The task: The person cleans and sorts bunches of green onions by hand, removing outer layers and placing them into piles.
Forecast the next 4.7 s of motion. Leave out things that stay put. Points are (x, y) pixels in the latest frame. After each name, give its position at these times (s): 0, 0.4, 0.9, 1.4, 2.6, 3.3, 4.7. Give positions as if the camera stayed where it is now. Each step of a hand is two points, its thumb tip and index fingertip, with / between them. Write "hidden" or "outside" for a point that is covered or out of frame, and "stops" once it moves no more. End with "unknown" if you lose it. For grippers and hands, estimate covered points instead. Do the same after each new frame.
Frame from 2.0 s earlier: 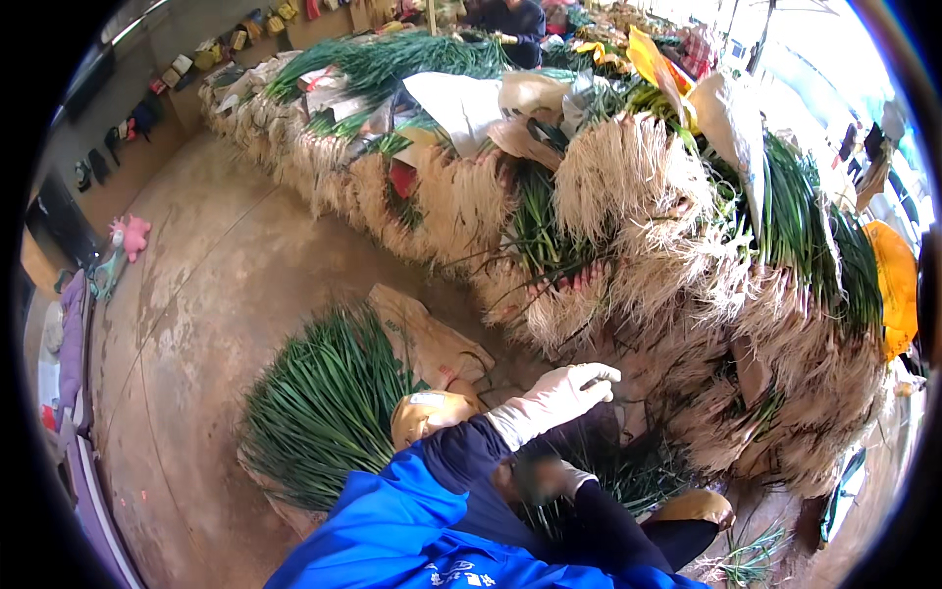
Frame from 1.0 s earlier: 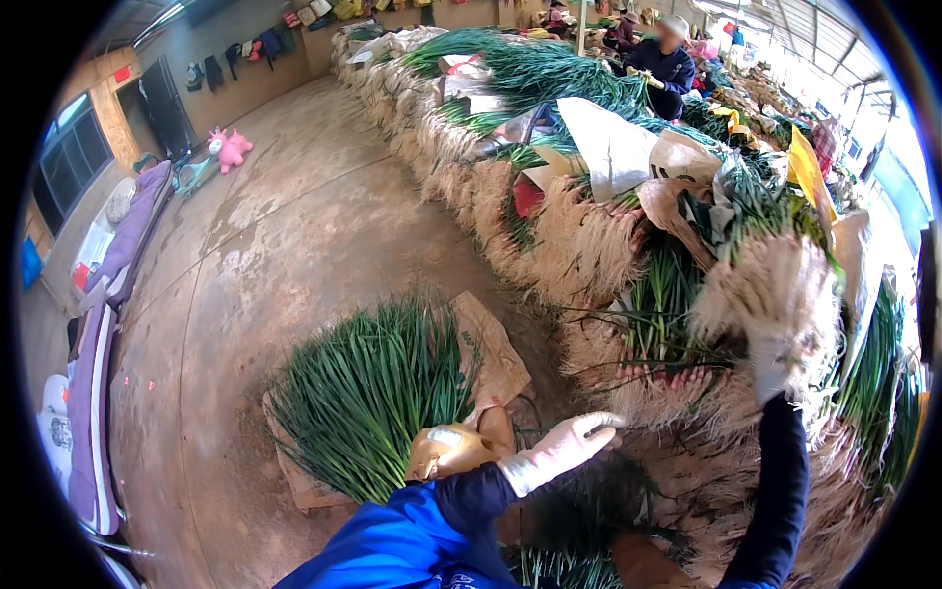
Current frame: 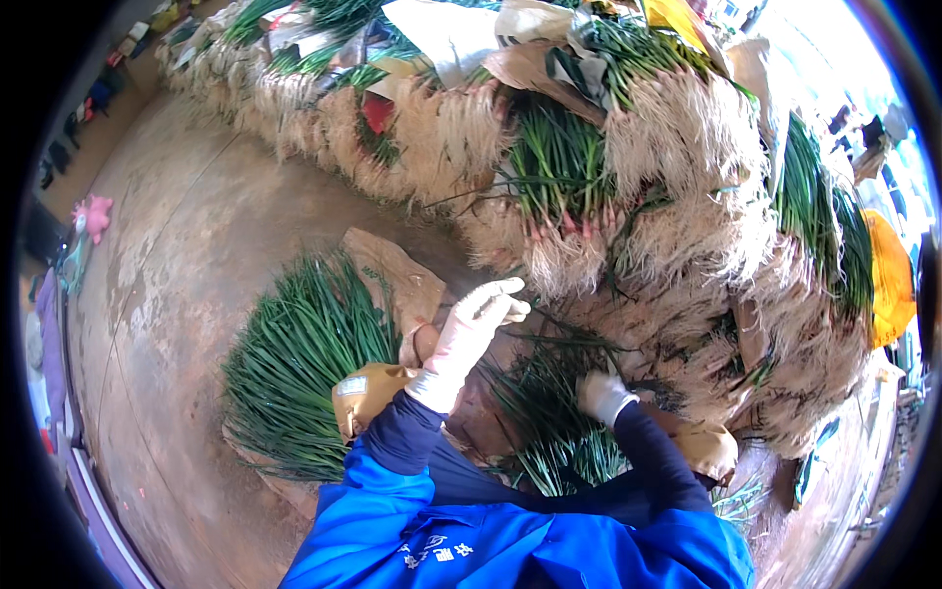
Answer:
small bunch of green onions: hidden hidden (519, 267) (513, 278) (484, 252) (499, 269) (490, 268)
left hand: (510, 301)/(523, 286) (516, 297)/(532, 287) (514, 301)/(527, 296) (504, 310)/(512, 329) (482, 287)/(502, 276) (501, 303)/(516, 298) (517, 303)/(521, 300)
right hand: (584, 387)/(583, 376) (575, 229)/(580, 221) (528, 318)/(538, 318) (517, 304)/(516, 297) (538, 227)/(549, 230) (498, 346)/(505, 345) (566, 251)/(570, 247)

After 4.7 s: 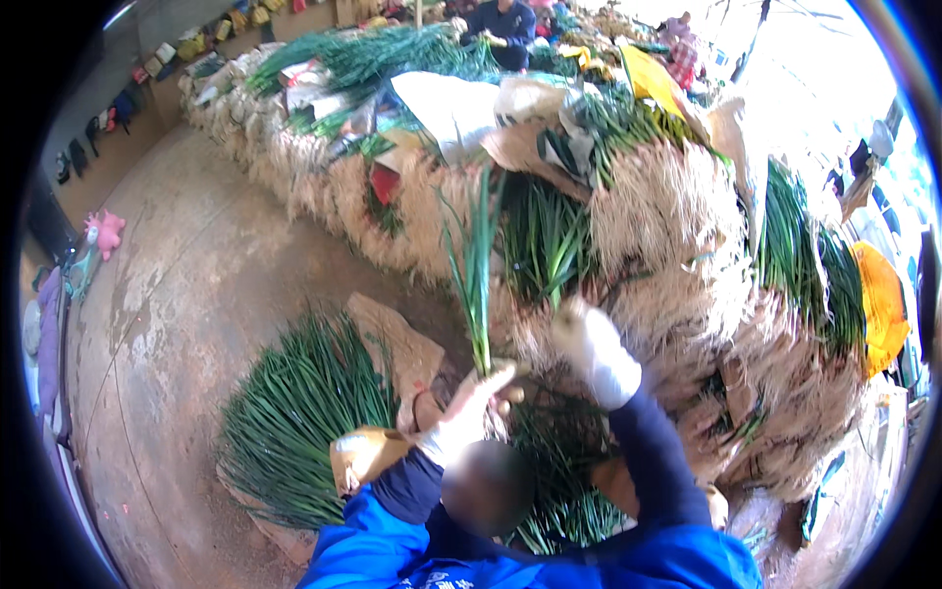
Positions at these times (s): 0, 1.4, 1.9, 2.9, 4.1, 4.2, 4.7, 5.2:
small bunch of green onions: (481, 339) (490, 355) (502, 351) (480, 323) (493, 352) (496, 355) (505, 352) (412, 319)
left hand: (506, 371)/(510, 368) (518, 382)/(528, 387) (514, 382)/(518, 396) (505, 353)/(517, 340) (509, 382)/(523, 386) (511, 381)/(527, 383) (512, 375)/(521, 378) (412, 340)/(445, 316)
right hand: (553, 322)/(557, 318) (526, 411)/(527, 402) (517, 341)/(527, 353) (572, 299)/(583, 305) (534, 345)/(514, 348) (540, 327)/(508, 330) (553, 308)/(544, 313) (586, 461)/(589, 459)

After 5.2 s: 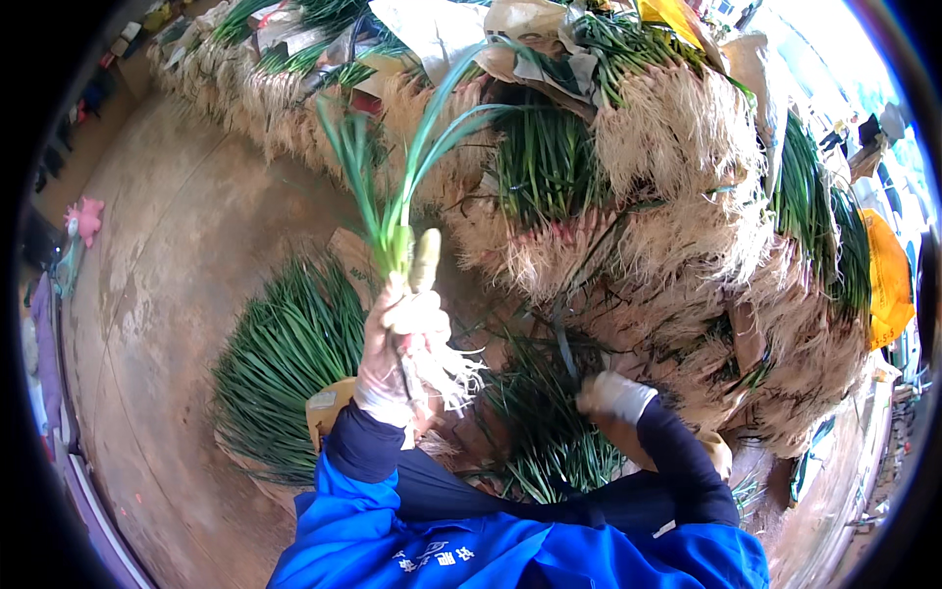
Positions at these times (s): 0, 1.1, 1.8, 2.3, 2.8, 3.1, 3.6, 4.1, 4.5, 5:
small bunch of green onions: (395, 250) (454, 264) (465, 291) (468, 281) (460, 281) (442, 262) (455, 271) (459, 275) (479, 260) (477, 277)
left hand: (395, 276)/(433, 245) (476, 277)/(483, 257) (492, 316)/(497, 306) (477, 308)/(490, 300) (471, 304)/(504, 283) (457, 286)/(489, 261) (485, 282)/(496, 270) (486, 288)/(494, 303) (487, 282)/(514, 272) (501, 288)/(514, 295)
right hand: (587, 402)/(590, 399) (517, 243)/(535, 241) (497, 278)/(496, 304) (547, 239)/(535, 235) (472, 316)/(463, 336) (533, 360)/(522, 340) (541, 218)/(543, 217) (561, 288)/(569, 282) (544, 225)/(563, 231) (539, 255)/(539, 264)

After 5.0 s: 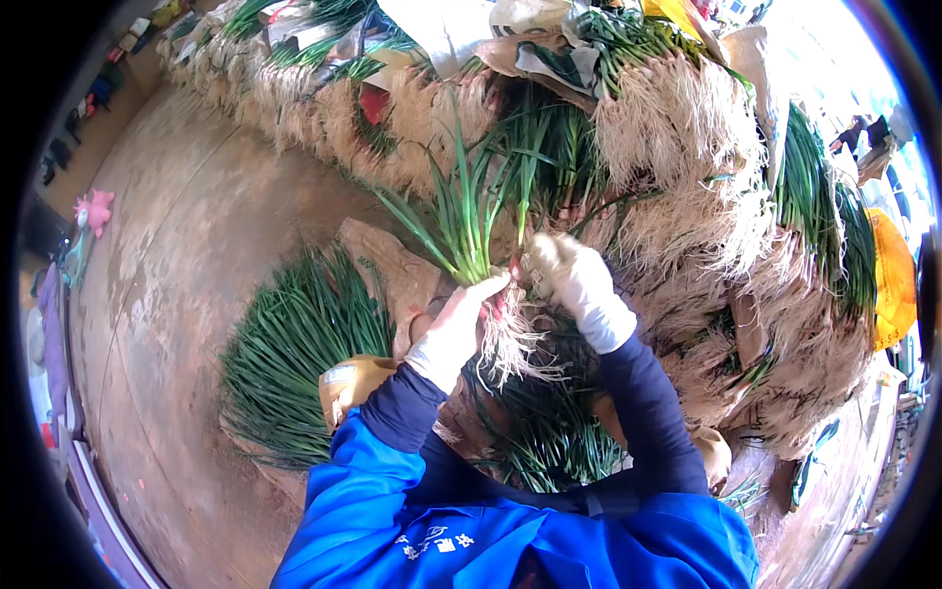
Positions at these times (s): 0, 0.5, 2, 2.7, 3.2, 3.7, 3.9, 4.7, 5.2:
small bunch of green onions: (478, 262) (475, 262) (456, 253) (465, 258) (462, 260) (341, 230) (380, 232) (453, 267) (409, 248)
left hand: (501, 273)/(514, 280) (499, 285)/(519, 292) (478, 266)/(484, 268) (471, 277)/(472, 293) (480, 282)/(488, 292) (356, 245)/(369, 218) (389, 244)/(407, 221) (474, 287)/(488, 288) (426, 256)/(440, 250)
right hand: (539, 241)/(540, 252) (543, 234)/(526, 247) (544, 354)/(547, 348) (511, 220)/(489, 236) (533, 306)/(542, 305) (582, 350)/(588, 346) (535, 324)/(538, 317) (480, 262)/(482, 270) (517, 333)/(515, 326)

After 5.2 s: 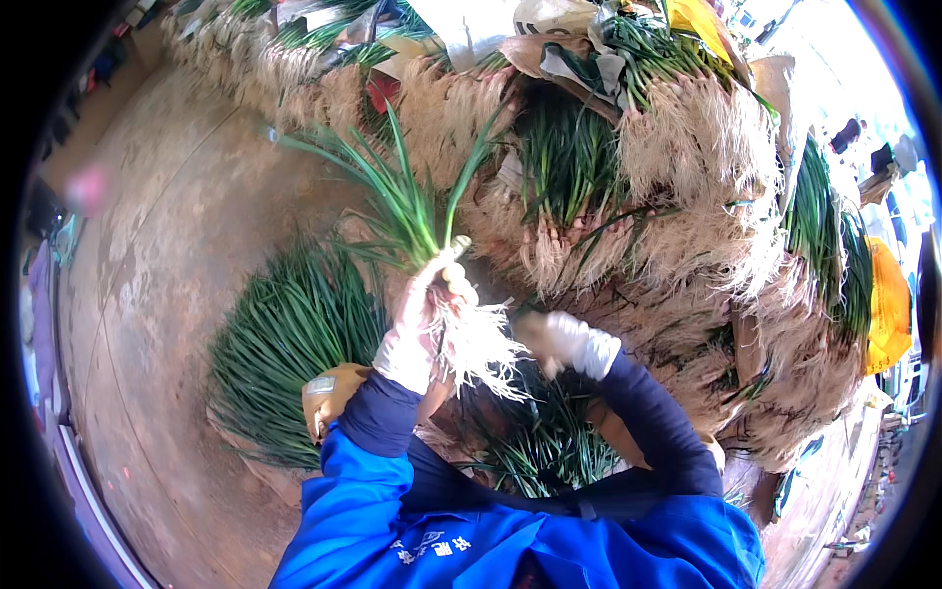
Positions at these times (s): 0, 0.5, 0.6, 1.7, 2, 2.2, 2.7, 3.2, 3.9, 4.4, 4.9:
small bunch of green onions: (427, 247) (448, 261) (465, 268) (465, 294) (474, 266) (457, 266) (485, 278) (482, 280) (487, 279) (450, 251) (466, 269)
left hand: (444, 257)/(459, 251) (473, 280)/(477, 276) (481, 287)/(491, 284) (481, 304)/(490, 316) (477, 277)/(489, 283) (471, 281)/(505, 270) (504, 286)/(510, 296) (500, 298)/(506, 312) (498, 295)/(508, 311) (461, 268)/(491, 239) (494, 277)/(501, 274)
right hand: (527, 339)/(524, 331) (511, 255)/(503, 265) (489, 293)/(484, 286) (494, 282)/(495, 294) (517, 330)/(524, 315) (531, 242)/(548, 222) (517, 329)/(508, 324) (520, 254)/(503, 267) (518, 328)/(516, 353) (564, 346)/(559, 328) (548, 250)/(555, 257)

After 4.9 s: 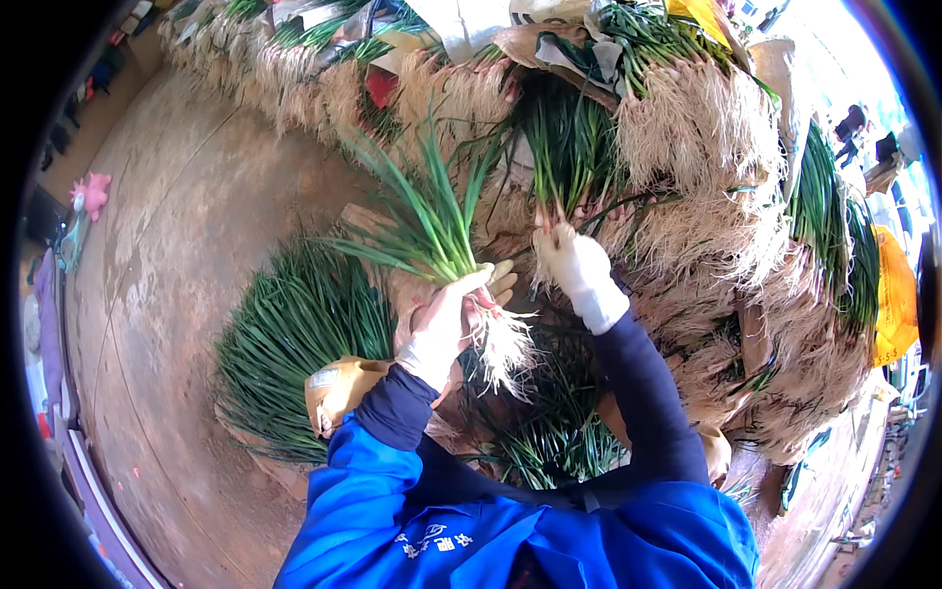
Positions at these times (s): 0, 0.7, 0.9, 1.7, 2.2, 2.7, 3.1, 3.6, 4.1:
small bunch of green onions: (458, 262) (471, 278) (447, 265) (474, 272) (486, 275) (485, 270) (464, 259) (407, 227) (476, 247)
left hand: (486, 269)/(494, 265) (495, 295)/(500, 296) (469, 281)/(485, 258) (488, 281)/(505, 281) (498, 288)/(505, 309) (492, 292)/(506, 304) (467, 289)/(484, 277) (469, 248)/(462, 212) (516, 264)/(522, 254)
right hand: (541, 240)/(549, 246) (493, 298)/(493, 299) (523, 337)/(525, 332) (530, 268)/(527, 279) (529, 276)/(532, 279) (516, 295)/(498, 309) (691, 330)/(679, 337) (756, 401)/(754, 394) (516, 308)/(524, 290)

